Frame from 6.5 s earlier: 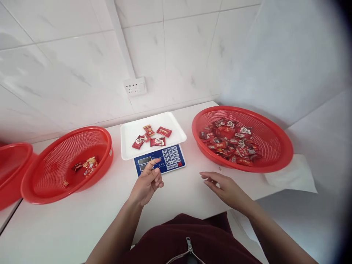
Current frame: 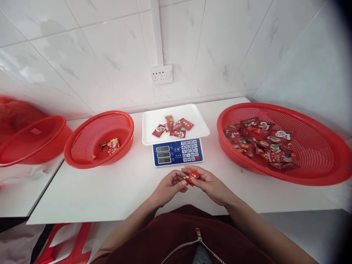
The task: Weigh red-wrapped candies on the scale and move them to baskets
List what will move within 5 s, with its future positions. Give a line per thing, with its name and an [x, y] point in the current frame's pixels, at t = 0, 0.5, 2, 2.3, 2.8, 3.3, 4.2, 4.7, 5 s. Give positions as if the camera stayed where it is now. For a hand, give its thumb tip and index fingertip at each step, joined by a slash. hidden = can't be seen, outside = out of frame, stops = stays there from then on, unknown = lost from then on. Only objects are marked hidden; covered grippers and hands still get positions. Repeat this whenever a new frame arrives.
bright red candy wrapper: [192, 177] [189, 182] [190, 179] [189, 177] [192, 181] [191, 178] [193, 180] [194, 179] [186, 185]
left hand: [188, 182]/[187, 178] [187, 180]/[186, 179] [189, 180]/[189, 175] [189, 180]/[189, 175] [190, 182]/[192, 176] [188, 178]/[190, 173] [189, 176]/[194, 174] [184, 170]/[186, 169] [178, 136]/[178, 132]
right hand: [190, 179]/[185, 168] [186, 182]/[180, 170] [188, 181]/[188, 181] [189, 179]/[186, 177] [187, 180]/[191, 192] [188, 177]/[191, 190] [185, 178]/[188, 192] [188, 176]/[193, 187] [180, 184]/[190, 191]

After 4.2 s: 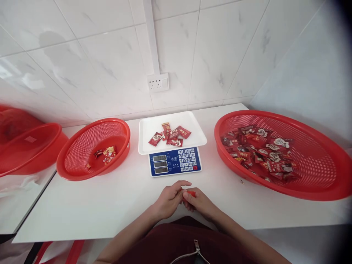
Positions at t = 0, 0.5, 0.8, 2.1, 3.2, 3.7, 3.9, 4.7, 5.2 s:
bright red candy wrapper: [190, 193] [192, 191] [184, 198] [186, 194] [184, 193] [184, 192] [185, 192] [235, 171] hidden
left hand: [186, 189]/[192, 186] [181, 183]/[184, 181] [174, 147]/[174, 142] [168, 120]/[166, 115] [167, 159]/[171, 159] [168, 163]/[174, 161] [168, 167]/[164, 148] [186, 191]/[189, 179] [196, 197]/[200, 188]
right hand: [183, 191]/[185, 206] [185, 188]/[191, 200] [178, 198]/[188, 205] [181, 193]/[184, 202] [181, 192]/[182, 201] [181, 191]/[182, 200] [181, 192]/[182, 200] [231, 172]/[218, 161] [247, 167]/[237, 147]

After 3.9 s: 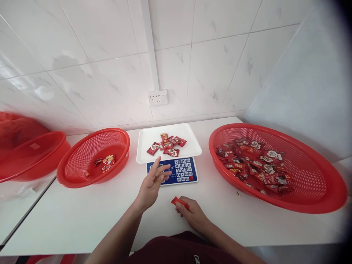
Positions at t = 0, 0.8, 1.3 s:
bright red candy wrapper: [180, 203] [226, 180] hidden
left hand: [163, 175]/[160, 156] [180, 201]/[184, 189] [191, 208]/[195, 199]
right hand: [176, 202]/[177, 212] [221, 181]/[210, 170] [241, 179]/[232, 158]

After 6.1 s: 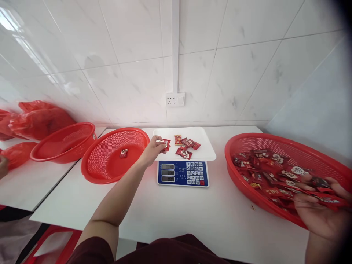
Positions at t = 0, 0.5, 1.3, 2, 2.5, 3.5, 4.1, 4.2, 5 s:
dark red candy packet with white print: [185, 154] [185, 154] [185, 154] [185, 154] [185, 154] [185, 154] [186, 153] [186, 152] [124, 162]
small red candy packet: [164, 144] [131, 146] [124, 172] stops
red patterned candy packet: [187, 142] [187, 142] [189, 139] [148, 143] [134, 165] stops
small dark red candy packet: [181, 150] [181, 150] [181, 150] [181, 150] [181, 150] [137, 143] [136, 155] stops
bunch of red-wrapped candies: hidden hidden [324, 193] [318, 193] [314, 191] [311, 190] stops
left hand: [165, 145]/[163, 141] [134, 149]/[136, 144] [188, 141]/[191, 136] [151, 143]/[149, 138] [172, 148]/[172, 145] [142, 144]/[142, 139] [183, 154]/[190, 149] [182, 154]/[190, 149] [182, 141]/[179, 139]

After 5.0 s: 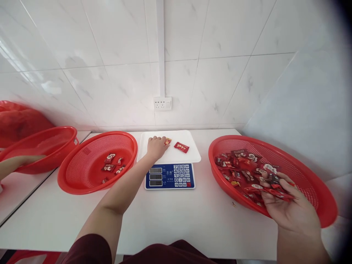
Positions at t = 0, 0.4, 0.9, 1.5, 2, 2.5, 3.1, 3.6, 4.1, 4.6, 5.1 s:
gold and red candy packet: [167, 142] [165, 138] [141, 152] [103, 164] stops
red candy packet with pale lettering: [181, 147] [181, 147] [181, 147] [183, 148] [175, 142] [117, 152] [120, 165] stops
bunch of red-wrapped candies: [276, 187] [275, 185] [274, 186] [276, 186] [277, 186] [275, 187] [207, 179] [196, 177] [190, 184] [183, 161] [166, 167]
red candy packet with white circle: hidden hidden hidden hidden hidden hidden [189, 182] [178, 174] [181, 177] [173, 160] [163, 151]
left hand: [169, 144]/[166, 142] [164, 143]/[164, 139] [140, 151]/[140, 150] [175, 152]/[183, 148] [174, 142]/[177, 138] [123, 152]/[118, 142] [197, 188]/[197, 175] [178, 169]/[177, 169] [179, 172]/[179, 172] [164, 173]/[164, 166] [163, 176]/[163, 167]
right hand: [274, 180]/[277, 174] [275, 180]/[277, 174] [273, 182]/[277, 174] [274, 181]/[277, 174] [275, 180]/[277, 174] [272, 182]/[276, 174] [211, 173]/[209, 168] [199, 171]/[198, 168] [186, 175]/[185, 178] [177, 158]/[178, 160] [167, 160]/[166, 156]

